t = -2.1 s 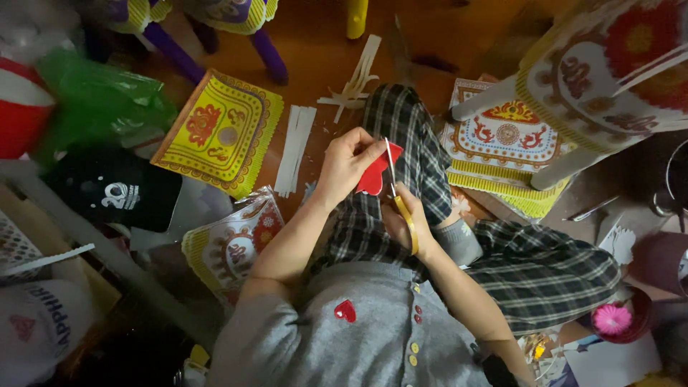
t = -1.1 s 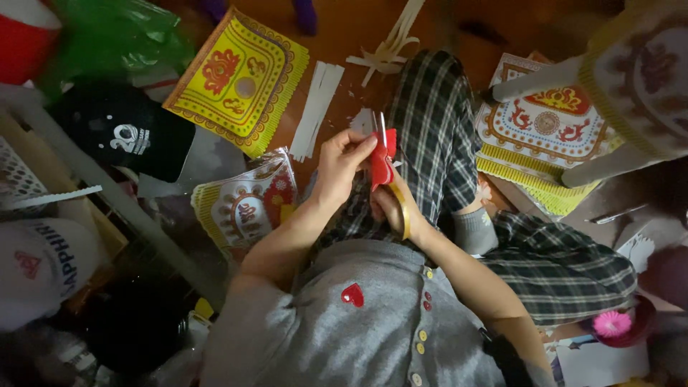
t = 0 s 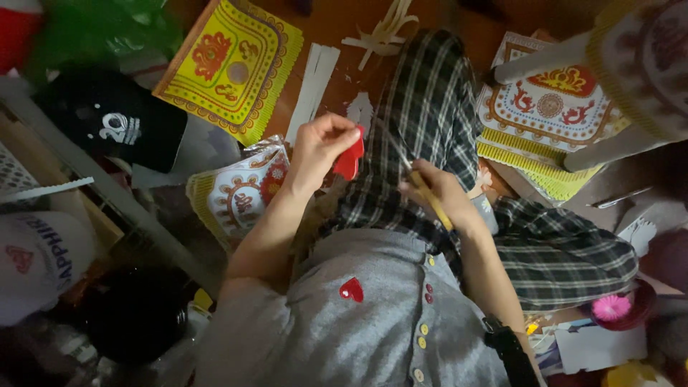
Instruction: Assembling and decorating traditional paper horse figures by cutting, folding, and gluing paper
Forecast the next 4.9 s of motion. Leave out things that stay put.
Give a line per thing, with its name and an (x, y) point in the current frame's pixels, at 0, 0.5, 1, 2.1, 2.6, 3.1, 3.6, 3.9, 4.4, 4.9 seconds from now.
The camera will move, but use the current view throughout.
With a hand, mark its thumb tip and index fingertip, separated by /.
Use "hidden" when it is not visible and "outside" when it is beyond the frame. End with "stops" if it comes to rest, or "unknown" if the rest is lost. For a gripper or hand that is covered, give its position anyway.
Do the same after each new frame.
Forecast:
red paper cutout: (349, 156) (341, 172) (333, 172) (398, 134) (409, 131) (402, 129) (406, 138) (408, 135) (417, 124) (421, 130)
yellow-handled scissors: (413, 175) (395, 189) (382, 187) (412, 164) (418, 165) (414, 165) (417, 166) (420, 164) stops
left hand: (364, 135)/(357, 130) (358, 161)/(360, 153) (350, 164)/(347, 154) (407, 121)/(391, 111) (421, 127)/(413, 123) (410, 120)/(404, 121) (416, 132)/(414, 128) (417, 132)/(412, 129) (423, 122)/(418, 124) (427, 127)/(423, 129)
right hand: (401, 191)/(404, 175) (386, 202)/(391, 181) (381, 196)/(376, 183) (398, 176)/(399, 166) (408, 174)/(406, 165) (397, 176)/(399, 168) (402, 175)/(405, 171) (403, 176)/(404, 169) (401, 171)/(407, 157) (412, 172)/(413, 163)

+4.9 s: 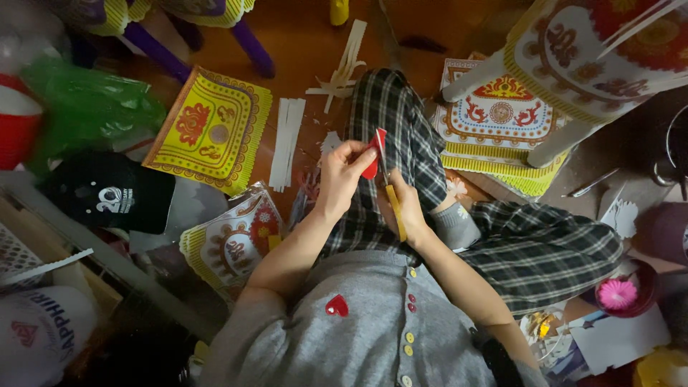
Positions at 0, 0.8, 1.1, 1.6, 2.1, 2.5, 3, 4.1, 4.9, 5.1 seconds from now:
red paper cutout: (373, 155) (368, 159) (359, 136) (366, 134) (368, 134) (374, 139) (368, 126) (373, 132) (364, 130) (363, 127)
left hand: (377, 151)/(375, 154) (372, 158)/(369, 154) (356, 150)/(354, 153) (361, 149)/(361, 153) (360, 148)/(356, 149) (364, 153)/(361, 153) (368, 146)/(365, 146) stops
right hand: (383, 194)/(381, 186) (377, 198)/(377, 191) (366, 201)/(370, 188) (373, 191)/(375, 185) (366, 201)/(363, 180) (370, 199)/(368, 193) (369, 189)/(375, 182) (373, 192)/(373, 189) (373, 189)/(373, 183) (365, 193)/(366, 180)

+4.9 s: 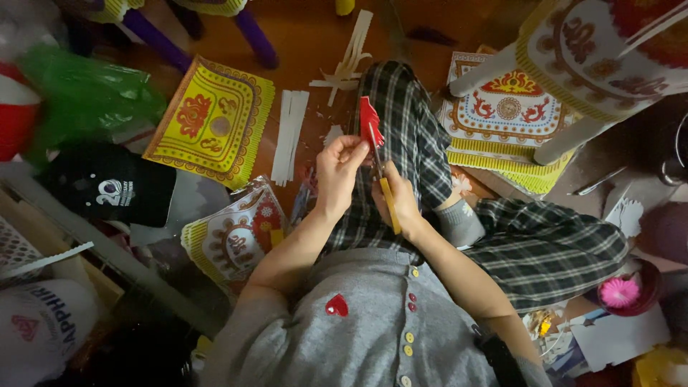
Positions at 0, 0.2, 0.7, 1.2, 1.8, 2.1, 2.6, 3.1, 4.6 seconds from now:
red paper cutout: (370, 123) (369, 120) (375, 125) (369, 123) (372, 122) (374, 127) (372, 129) (350, 151) (428, 143)
yellow-handled scissors: (382, 175) (382, 175) (383, 177) (379, 175) (383, 177) (382, 176) (380, 177) (397, 142) (472, 127)
left hand: (369, 143)/(368, 143) (369, 141)/(368, 140) (371, 145)/(368, 143) (369, 145)/(364, 143) (372, 146)/(371, 144) (369, 150)/(369, 150) (368, 150)/(365, 151) (334, 159)/(336, 153) (379, 143)/(376, 125)
right hand: (377, 183)/(377, 177) (370, 188)/(370, 174) (374, 185)/(373, 182) (370, 184)/(372, 174) (371, 188)/(367, 177) (373, 187)/(370, 173) (374, 186)/(374, 182) (367, 155)/(379, 136) (434, 141)/(455, 123)

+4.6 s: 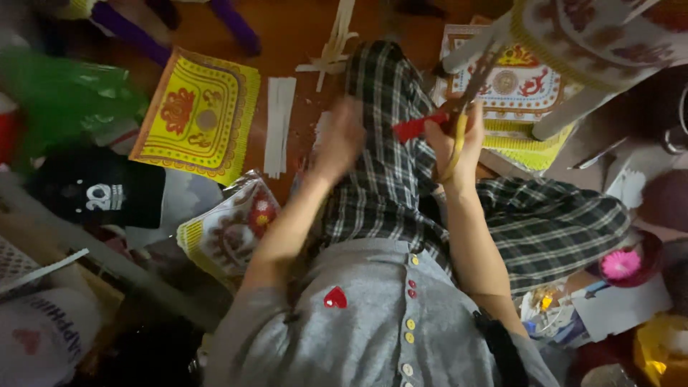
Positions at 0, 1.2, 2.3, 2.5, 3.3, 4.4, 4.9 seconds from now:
red paper cutout: (419, 127) (369, 75) (392, 100) (393, 101) (382, 107) (398, 94) (363, 88)
yellow-handled scissors: (464, 108) (433, 124) (410, 146) (409, 145) (383, 150) (443, 163) (425, 172)
left hand: (369, 129)/(365, 110) (357, 74)/(353, 66) (385, 94)/(381, 89) (386, 90)/(380, 84) (355, 99)/(350, 98) (379, 84)/(376, 81) (345, 79)/(343, 79)
right hand: (426, 124)/(447, 104) (418, 139)/(425, 117) (389, 147)/(390, 139) (394, 151)/(391, 143) (371, 154)/(377, 143) (415, 157)/(420, 154) (406, 163)/(402, 146)

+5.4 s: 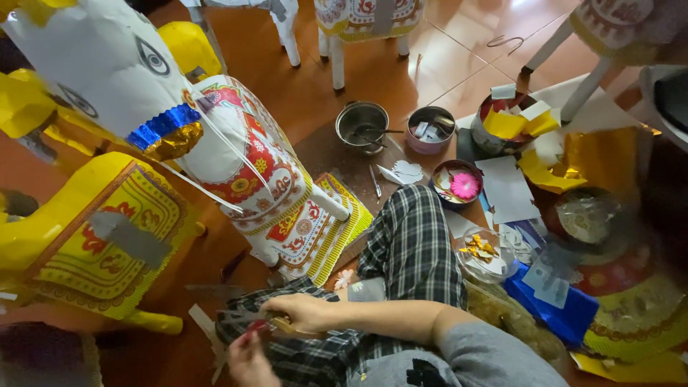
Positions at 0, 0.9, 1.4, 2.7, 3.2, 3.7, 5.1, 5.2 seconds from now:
red paper cutout: (251, 333) (262, 308) (323, 288) (327, 282) stops
yellow-handled scissors: (273, 319) (303, 286) (463, 177) (467, 182) stops
left hand: (251, 335)/(246, 334) (258, 315)/(258, 315) (317, 288)/(316, 286) (322, 278)/(327, 276) (326, 281)/(329, 275) (331, 283)/(334, 276) (312, 278)/(318, 275) (313, 278)/(318, 274)
right hand: (276, 333)/(263, 315) (312, 292)/(303, 281) (467, 191)/(469, 181) (331, 289)/(330, 280) (331, 280)/(327, 280) (331, 284)/(330, 282) (334, 279)/(337, 280) (333, 278)/(341, 280)

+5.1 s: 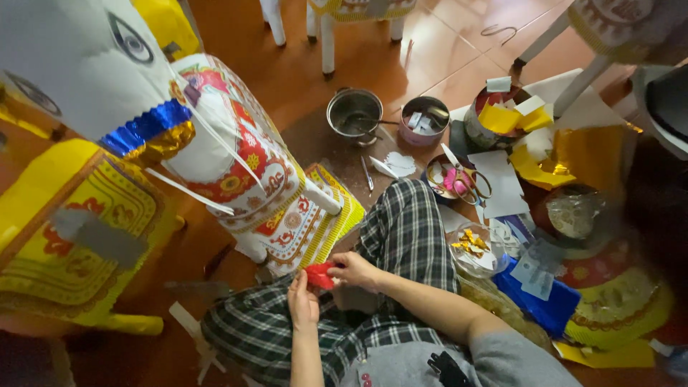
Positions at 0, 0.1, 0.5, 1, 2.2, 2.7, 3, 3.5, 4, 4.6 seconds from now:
red paper cutout: (319, 275) (319, 275) (303, 281) (314, 279) (321, 273) (338, 239) (335, 239) (304, 267) (293, 249) (284, 283)
left hand: (303, 271)/(309, 267) (305, 271)/(310, 267) (309, 273)/(312, 274) (314, 273)/(316, 270) (315, 271)/(320, 264) (274, 310)/(268, 300) unknown
right hand: (327, 272)/(331, 274) (326, 271)/(334, 274) (318, 287)/(312, 279) (443, 379)/outside (324, 264)/(331, 270) (340, 242)/(338, 240) (333, 242)/(331, 239) (299, 269)/(295, 262) (294, 259)/(285, 234) (372, 144)/(366, 129)

